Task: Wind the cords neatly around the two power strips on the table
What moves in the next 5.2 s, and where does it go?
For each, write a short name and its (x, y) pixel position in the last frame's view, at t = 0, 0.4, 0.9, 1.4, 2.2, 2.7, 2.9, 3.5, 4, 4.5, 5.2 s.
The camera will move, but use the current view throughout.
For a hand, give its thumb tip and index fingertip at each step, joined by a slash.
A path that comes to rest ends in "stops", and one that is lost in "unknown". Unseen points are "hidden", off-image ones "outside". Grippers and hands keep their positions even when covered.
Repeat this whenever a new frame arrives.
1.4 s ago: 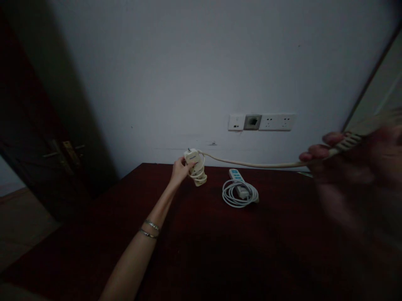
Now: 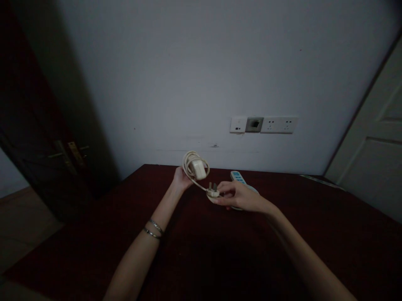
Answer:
cream power strip with cord: (196, 168) (193, 172) (200, 186) (204, 190) (204, 188) (208, 197) (210, 196) (216, 196) (221, 198) (220, 203) (225, 208)
left hand: (189, 164)/(196, 160) (177, 156)/(198, 162) (189, 161)/(211, 168) (197, 167)/(213, 168) (191, 167)/(209, 165) (196, 173)/(214, 175) (201, 170)/(218, 175) (211, 181)/(220, 180) (219, 185)/(220, 177) (214, 184)/(215, 181) (217, 186)/(218, 182)
right hand: (215, 203)/(215, 205) (221, 181)/(214, 181) (221, 189)/(218, 195) (218, 184)/(219, 190) (217, 185)/(218, 169) (219, 192)/(219, 175) (219, 191)/(223, 177) (221, 185)/(228, 177) (223, 185)/(226, 178) (221, 190)/(221, 185) (221, 193)/(224, 188)

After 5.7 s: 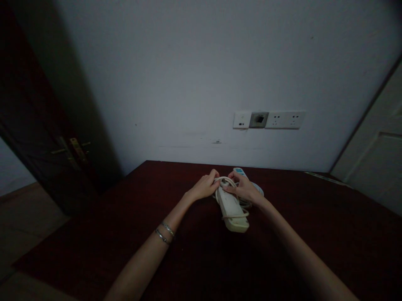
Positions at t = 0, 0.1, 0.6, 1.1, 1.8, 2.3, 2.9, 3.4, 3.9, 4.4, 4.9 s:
cream power strip with cord: (231, 206) (231, 205) (232, 206) (232, 207) (220, 190) (217, 181) (210, 179) (227, 195) (231, 198) (214, 178) (206, 176)
left hand: (220, 182)/(220, 180) (220, 181)/(220, 179) (221, 183)/(220, 179) (223, 184)/(223, 180) (226, 183)/(226, 183) (222, 180)/(216, 173) (215, 176)/(209, 171) (225, 196)/(233, 189) (225, 201)/(233, 194) (212, 173)/(219, 171) (208, 170)/(221, 171)
right hand: (224, 187)/(229, 182) (224, 186)/(229, 181) (227, 183)/(229, 178) (229, 183)/(233, 171) (232, 171)/(234, 168) (239, 164)/(249, 160) (239, 165)/(253, 163) (284, 144)/(286, 149) (253, 155)/(251, 162) (239, 169)/(247, 166) (227, 172)/(232, 161)

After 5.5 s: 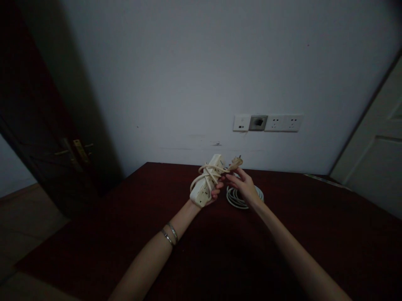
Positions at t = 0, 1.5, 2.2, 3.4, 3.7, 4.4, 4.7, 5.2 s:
cream power strip with cord: (207, 181) (199, 182) (200, 174) (201, 181) stops
white power strip with blue sockets and cord: (240, 181) (240, 181) (240, 181) (241, 183) (235, 182) (218, 227) (215, 227) (203, 221)
left hand: (211, 177)/(222, 179) (192, 179)/(195, 171) (196, 182)/(197, 174) (181, 174)/(180, 169) (180, 166)/(181, 161) (209, 240)/(221, 212) (201, 223)/(213, 209) (227, 235)/(219, 217)
right hand: (227, 176)/(227, 169) (210, 196)/(215, 185) (208, 183)/(214, 177) (242, 190)/(248, 190) (244, 194)/(247, 182) (232, 228)/(221, 204) (231, 221)/(223, 201) (239, 238)/(235, 221)

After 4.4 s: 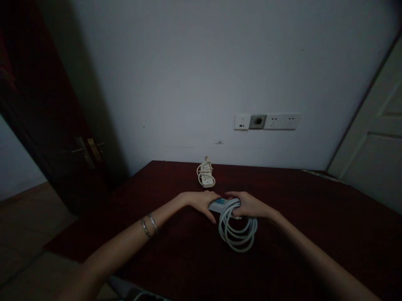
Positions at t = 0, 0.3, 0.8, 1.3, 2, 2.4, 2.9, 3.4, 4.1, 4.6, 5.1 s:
white power strip with blue sockets and cord: (223, 206) (220, 207) (207, 205) (210, 204) (212, 209) (213, 207) (210, 201) (210, 199) (209, 197) (209, 201) (209, 202)
left hand: (214, 224)/(224, 201) (206, 211)/(217, 199) (230, 220)/(222, 206) (222, 195)/(222, 194) (225, 191)/(227, 189) (222, 181)/(230, 171) (223, 175)/(229, 173) (193, 146)/(197, 150) (194, 147)/(196, 148) (222, 173)/(221, 165) (212, 166)/(211, 170)
right hand: (235, 214)/(224, 195) (233, 208)/(226, 192) (241, 223)/(237, 210) (236, 207)/(234, 201) (233, 194)/(232, 186) (236, 186)/(232, 185) (236, 185)/(230, 180) (239, 183)/(236, 180) (235, 167)/(233, 163) (241, 128)/(240, 139) (298, 89)/(297, 88)

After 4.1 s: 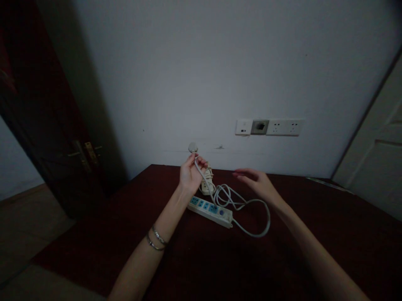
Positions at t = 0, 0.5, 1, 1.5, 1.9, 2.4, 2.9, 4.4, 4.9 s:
white power strip with blue sockets and cord: (210, 211) (211, 214) (210, 215) (210, 214) (210, 214) (208, 219) (211, 222) (212, 215) (212, 215)
left hand: (195, 154)/(197, 156) (224, 183)/(223, 174) (214, 175)/(212, 179) (207, 154)/(206, 157) (218, 168)/(214, 171) (258, 252)/(243, 269) (240, 226)/(230, 232) (232, 139)/(229, 156) (227, 177)/(225, 187)
right hand: (238, 177)/(235, 172) (246, 137)/(244, 149) (307, 97)/(307, 97) (379, 114)/(381, 114) (380, 148)/(384, 142) unknown

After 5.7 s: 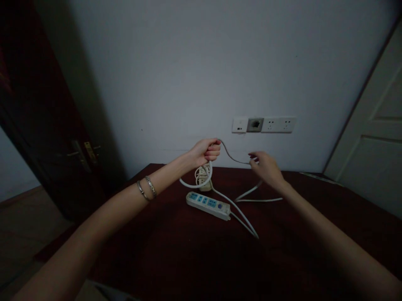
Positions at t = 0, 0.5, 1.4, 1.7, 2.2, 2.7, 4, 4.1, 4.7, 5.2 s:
white power strip with blue sockets and cord: (209, 205) (208, 205) (209, 204) (209, 204) (210, 204) (209, 202) (208, 189) (204, 181) (202, 169) (219, 176)
left hand: (219, 142)/(218, 144) (210, 119)/(214, 121) (202, 119)/(205, 122) (211, 115)/(214, 118) (208, 139)/(211, 147) (230, 164)/(228, 172) (204, 193)/(210, 183) (200, 186)/(207, 177) (209, 168)/(203, 165) (217, 171)/(211, 171)
right hand: (249, 163)/(246, 160) (212, 184)/(205, 187) (210, 238)/(217, 255) (244, 185)/(240, 183) (249, 174)/(248, 171) (230, 171)/(225, 173) (271, 182)/(268, 184) (271, 183)/(268, 186) (245, 177)/(243, 181) (220, 188)/(217, 174)

